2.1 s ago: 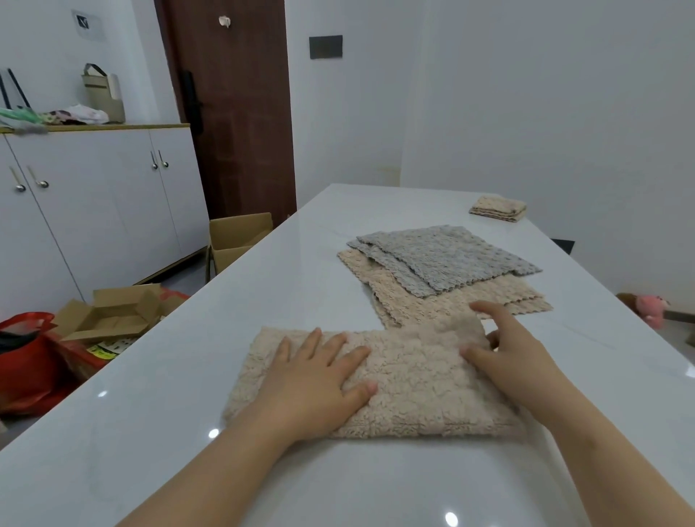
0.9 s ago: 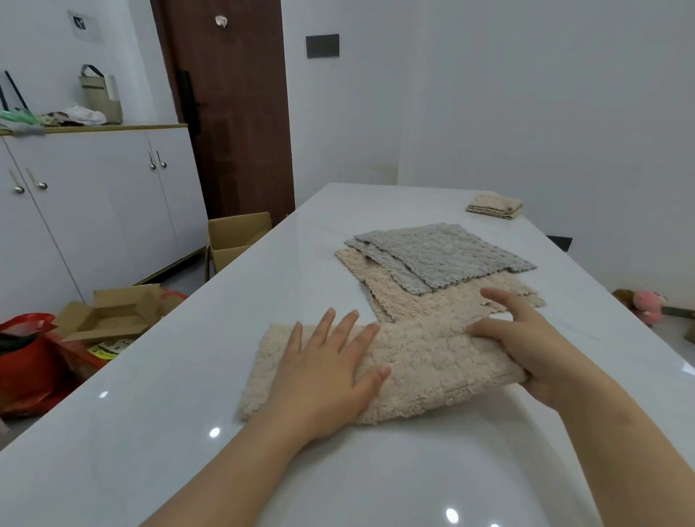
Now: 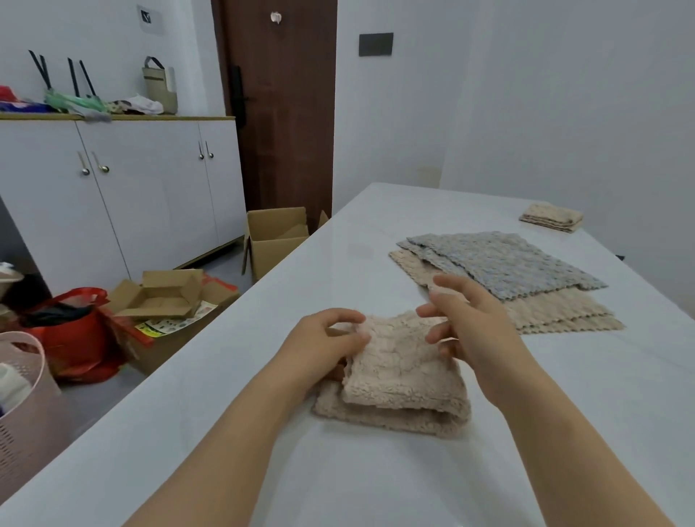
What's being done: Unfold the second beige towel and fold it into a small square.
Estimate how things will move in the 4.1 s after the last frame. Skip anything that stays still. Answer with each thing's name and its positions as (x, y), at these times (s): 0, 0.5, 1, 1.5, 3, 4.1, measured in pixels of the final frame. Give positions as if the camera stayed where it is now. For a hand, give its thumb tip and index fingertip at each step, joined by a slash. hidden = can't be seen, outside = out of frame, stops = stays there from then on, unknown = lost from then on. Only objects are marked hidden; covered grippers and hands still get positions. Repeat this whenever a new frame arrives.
beige textured towel: (395, 372) (381, 366) (384, 371) (384, 368) (402, 367) (622, 357)
left hand: (368, 333)/(370, 322) (343, 323)/(351, 302) (374, 355)/(373, 323) (375, 354)/(374, 323) (393, 333)/(369, 332) outside/(657, 321)
right hand: (429, 291)/(425, 275) (414, 334)/(404, 319) (397, 354)/(390, 322) (404, 353)/(398, 319) (449, 333)/(448, 316) outside

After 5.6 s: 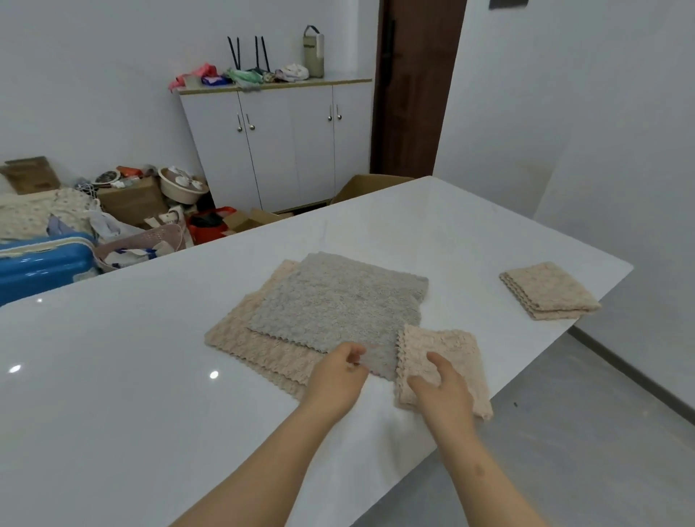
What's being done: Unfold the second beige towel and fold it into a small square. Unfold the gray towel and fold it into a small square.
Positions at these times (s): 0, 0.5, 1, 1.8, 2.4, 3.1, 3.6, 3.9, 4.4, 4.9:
gray textured towel: (345, 308) (345, 308) (345, 308) (345, 308) (336, 299) (277, 300) (278, 297) (247, 303) (187, 337) (180, 358)
left hand: (363, 359)/(367, 343) (84, 436)/(106, 421) (44, 416)/(78, 393) (229, 308)/(249, 306) (263, 300)/(284, 296) (202, 280)/(201, 291) (203, 279)/(208, 283) (172, 281)/(181, 282) (116, 301)/(140, 298) (115, 343)/(142, 343)
right hand: (411, 375)/(423, 346) (113, 453)/(127, 430) (87, 449)/(118, 424) (240, 344)/(258, 338) (239, 318)/(251, 312) (224, 332)/(240, 316) (233, 336)/(236, 334) (190, 349)/(191, 346) (117, 365)/(112, 366) (116, 360)/(116, 384)

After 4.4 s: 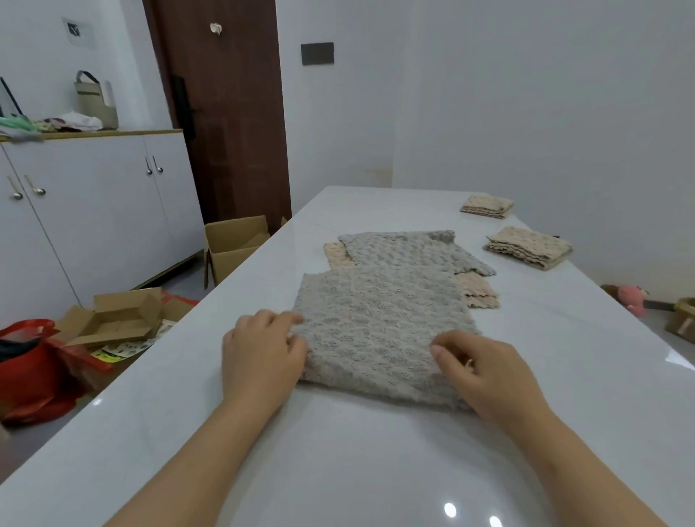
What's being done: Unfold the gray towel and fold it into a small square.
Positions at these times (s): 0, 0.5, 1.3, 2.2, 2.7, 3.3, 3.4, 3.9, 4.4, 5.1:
gray textured towel: (382, 329) (383, 364) (379, 386) (375, 385) (372, 364) (381, 357) (380, 357) (370, 371) (368, 355) (364, 365)
left hand: (297, 324)/(305, 316) (351, 368)/(355, 362) (355, 366)/(350, 329) (318, 525)/(347, 440) (276, 385)/(294, 373) (296, 329)/(286, 341) (298, 332)/(293, 336) (289, 326)/(262, 344) (274, 296)/(264, 318) (276, 307)/(275, 309)
right hand: (431, 346)/(427, 353) (408, 356)/(436, 378) (394, 371)/(398, 333) outside/(382, 477) (442, 418)/(434, 411) (446, 347)/(455, 353) (455, 341)/(456, 344) (439, 346)/(439, 346) (442, 308)/(445, 306) (439, 321)/(439, 320)

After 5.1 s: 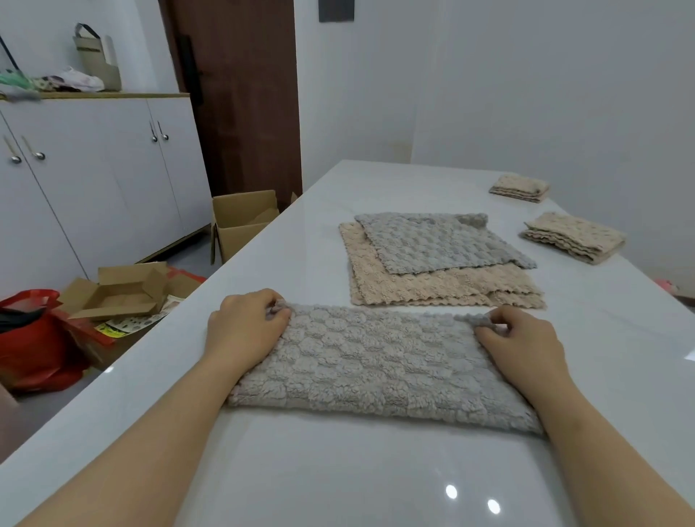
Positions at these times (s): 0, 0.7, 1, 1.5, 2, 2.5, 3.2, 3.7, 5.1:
gray textured towel: (382, 363) (378, 361) (378, 359) (364, 325) (359, 278) (352, 276) (365, 345) (375, 346) (388, 345)
left hand: (286, 298)/(284, 299) (290, 295)/(288, 295) (285, 301)/(283, 298) (259, 254)/(255, 250) (247, 220)/(246, 212) (232, 203)/(234, 199) (269, 284)/(280, 271) (383, 339)/(376, 302) (399, 344)/(376, 304)
right hand: (478, 324)/(479, 322) (467, 320)/(466, 313) (468, 302)/(469, 310) (474, 278)/(477, 274) (489, 254)/(494, 249) (481, 250)/(490, 243) (458, 316)/(460, 287) (449, 320)/(472, 277) (469, 306)/(483, 262)

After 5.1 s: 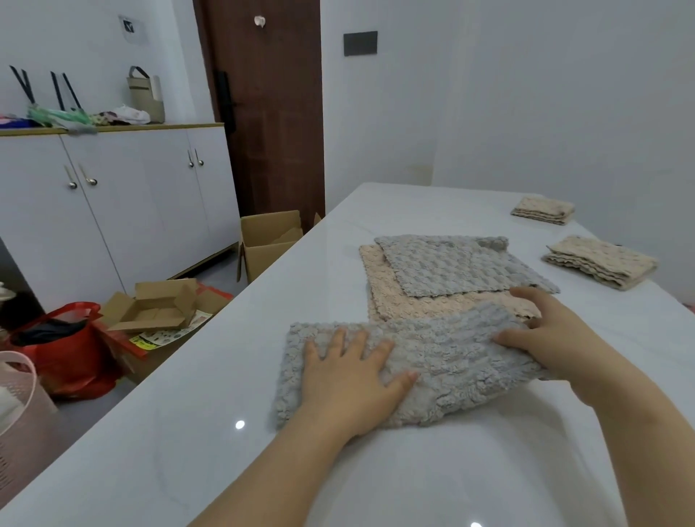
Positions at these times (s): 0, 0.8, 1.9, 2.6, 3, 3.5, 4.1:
gray textured towel: (404, 367) (348, 370) (345, 373) (346, 369) (341, 385) (430, 400) (679, 472)
left hand: (414, 367)/(393, 327) (290, 307)/(306, 309) (334, 357)/(329, 320) (335, 362)/(293, 312) (337, 381)/(286, 382) (442, 384)/(403, 385) outside/(668, 462)
right hand: (486, 331)/(501, 288) (321, 306)/(331, 270) (346, 351)/(346, 319) (372, 345)/(395, 322) (368, 362)/(389, 357) (490, 370)/(479, 370) outside

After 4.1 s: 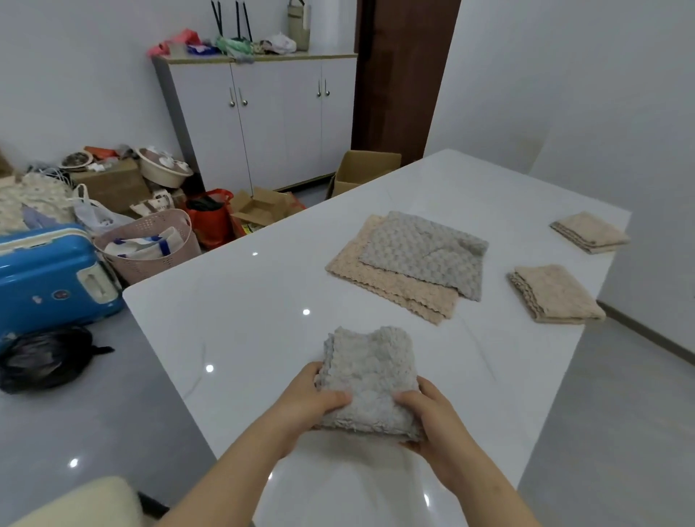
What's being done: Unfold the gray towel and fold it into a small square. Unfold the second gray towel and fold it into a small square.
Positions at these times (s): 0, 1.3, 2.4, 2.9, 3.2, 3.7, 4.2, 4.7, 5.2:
gray textured towel: (369, 381) (490, 407) (498, 409) stops
gray textured towel: (427, 251) (427, 251) (427, 251) (427, 251) (427, 251) (427, 253) (398, 256) (358, 270) (370, 273)
left hand: (354, 388)/(339, 361) (489, 430)/(456, 401) (349, 378)/(354, 365) (348, 306)/(355, 293) (359, 259)/(370, 256) (376, 256)/(382, 257) (338, 245)/(346, 249) (290, 274)/(298, 276) (299, 280)/(315, 276)
right hand: (393, 395)/(389, 376) (545, 407)/(528, 387) (383, 389)/(382, 375) (377, 326)/(377, 318) (386, 282)/(389, 277) (400, 291)/(401, 286) (375, 304)/(375, 294) (344, 319)/(349, 309) (344, 307)/(360, 297)

